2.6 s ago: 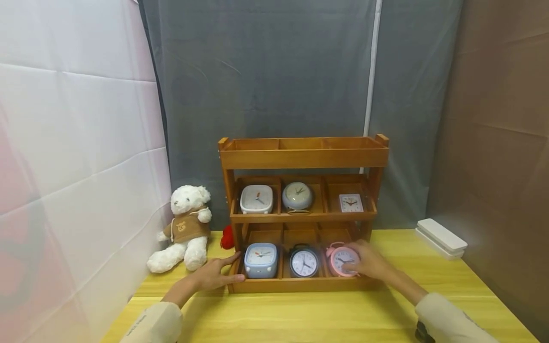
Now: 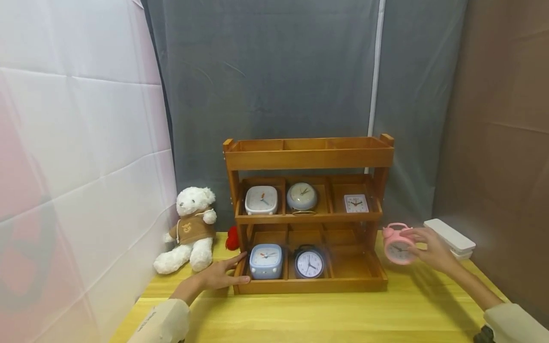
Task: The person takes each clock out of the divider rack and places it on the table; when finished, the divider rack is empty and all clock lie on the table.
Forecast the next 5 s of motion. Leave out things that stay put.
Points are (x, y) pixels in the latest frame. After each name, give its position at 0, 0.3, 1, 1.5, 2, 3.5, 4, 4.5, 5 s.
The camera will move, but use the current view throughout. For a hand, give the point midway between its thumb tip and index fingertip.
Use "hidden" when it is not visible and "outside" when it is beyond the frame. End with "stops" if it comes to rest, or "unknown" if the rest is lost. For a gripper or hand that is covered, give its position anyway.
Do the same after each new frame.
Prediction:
pink twin-bell alarm clock: (399, 247) (395, 245) (386, 240) stops
right hand: (391, 241) (387, 240) (380, 235) (381, 235) (376, 240) (303, 250) (296, 257) (297, 255) (300, 249)

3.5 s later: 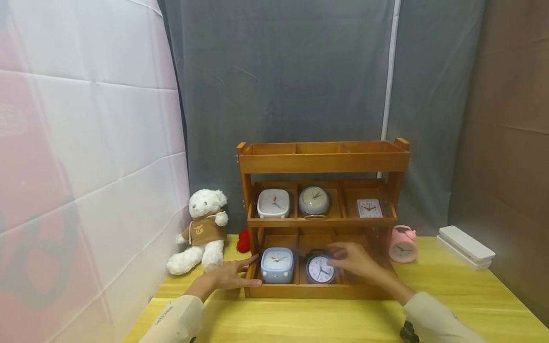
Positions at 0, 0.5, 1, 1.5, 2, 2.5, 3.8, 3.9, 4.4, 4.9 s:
black twin-bell alarm clock: (320, 268) (319, 268) (320, 268) (321, 264) (332, 262) (366, 262) (430, 274) (432, 274) (439, 264) (435, 253)
right hand: (315, 254) (307, 261) (308, 259) (311, 253) (323, 251) (356, 252) (419, 266) (421, 266) (430, 258) (425, 249)

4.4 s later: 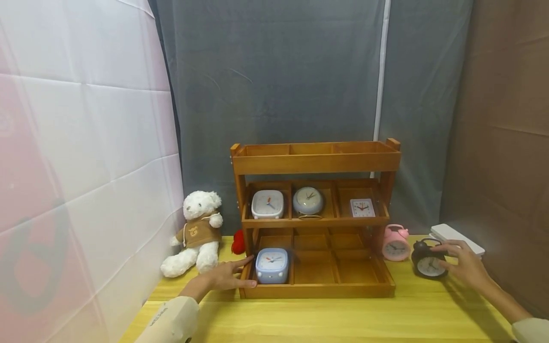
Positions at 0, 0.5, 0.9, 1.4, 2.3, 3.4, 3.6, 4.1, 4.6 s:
black twin-bell alarm clock: (430, 262) (426, 249) stops
right hand: (422, 256) (418, 247) (416, 244) (417, 242) (376, 247) (303, 248) (294, 248) (276, 248) (263, 256)

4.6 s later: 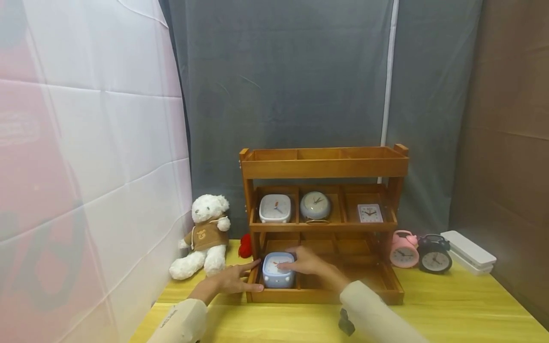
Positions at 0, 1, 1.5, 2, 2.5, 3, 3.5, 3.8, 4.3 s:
light blue rounded square clock: (279, 270) (279, 271) (279, 273) (290, 274) (316, 268) (358, 261) (390, 261) (407, 260) (417, 269)
right hand: (270, 260) (267, 264) (267, 267) (278, 266) (303, 261) (345, 253) (376, 254) (393, 253) (405, 262)

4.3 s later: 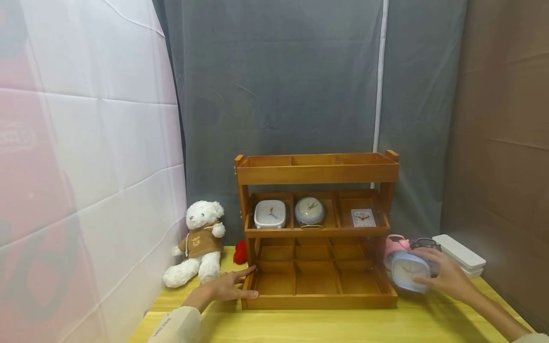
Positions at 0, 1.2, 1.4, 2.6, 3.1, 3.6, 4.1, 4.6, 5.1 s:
small lilac square clock: (363, 218) (363, 218) (363, 218) (363, 218) (363, 218) (363, 218) (363, 218) (369, 211) (388, 217)
right hand: (398, 265) (392, 268) (392, 266) (371, 218) (351, 213) (345, 214) (347, 213) (355, 203) (373, 210)

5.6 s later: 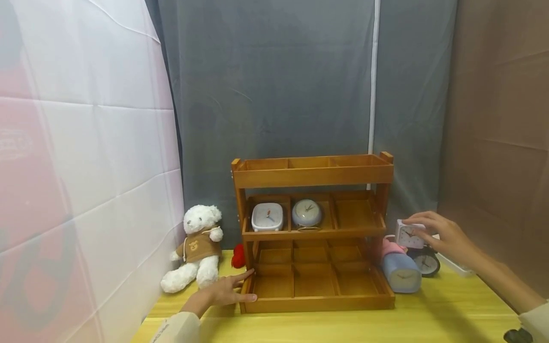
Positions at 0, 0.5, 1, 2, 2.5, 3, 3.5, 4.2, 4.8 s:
small lilac square clock: (411, 234) (430, 254) (441, 275) (431, 281) stops
right hand: (395, 228) (416, 249) (424, 267) (415, 268) (401, 250) (378, 232) (347, 218) (310, 204) (290, 205)

